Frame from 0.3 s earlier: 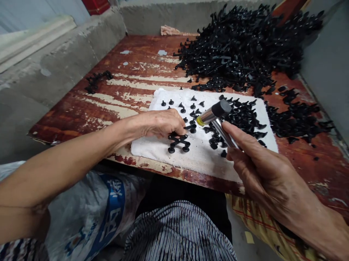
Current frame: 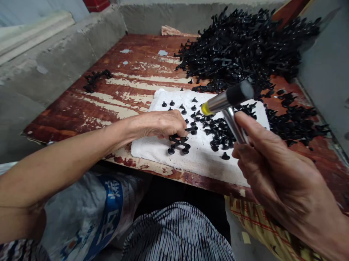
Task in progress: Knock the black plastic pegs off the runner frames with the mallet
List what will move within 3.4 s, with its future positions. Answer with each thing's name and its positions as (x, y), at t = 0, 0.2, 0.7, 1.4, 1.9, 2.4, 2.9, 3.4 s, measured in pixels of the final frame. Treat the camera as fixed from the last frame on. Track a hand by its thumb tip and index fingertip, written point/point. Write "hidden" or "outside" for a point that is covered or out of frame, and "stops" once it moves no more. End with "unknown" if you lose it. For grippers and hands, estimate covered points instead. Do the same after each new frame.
mallet with yellow and black tips: (238, 133) (215, 134) (213, 135) (231, 141) (232, 146) (243, 149) stops
black plastic runner frame with pegs: (179, 141) (179, 140) (179, 140) (193, 143) (183, 134) (184, 134) (184, 133) (180, 131)
left hand: (184, 137)/(175, 136) (183, 137)/(175, 135) (184, 137)/(175, 137) (188, 135)/(180, 149) (189, 129)/(186, 134) (187, 128)/(188, 134) (190, 130)/(187, 134) (190, 130)/(183, 133)
right hand: (235, 153)/(226, 115) (226, 158)/(211, 128) (225, 154)/(212, 128) (213, 143)/(219, 149) (222, 149)/(218, 157) (234, 151)/(228, 156) (235, 151)/(228, 158) (235, 150)/(227, 155)

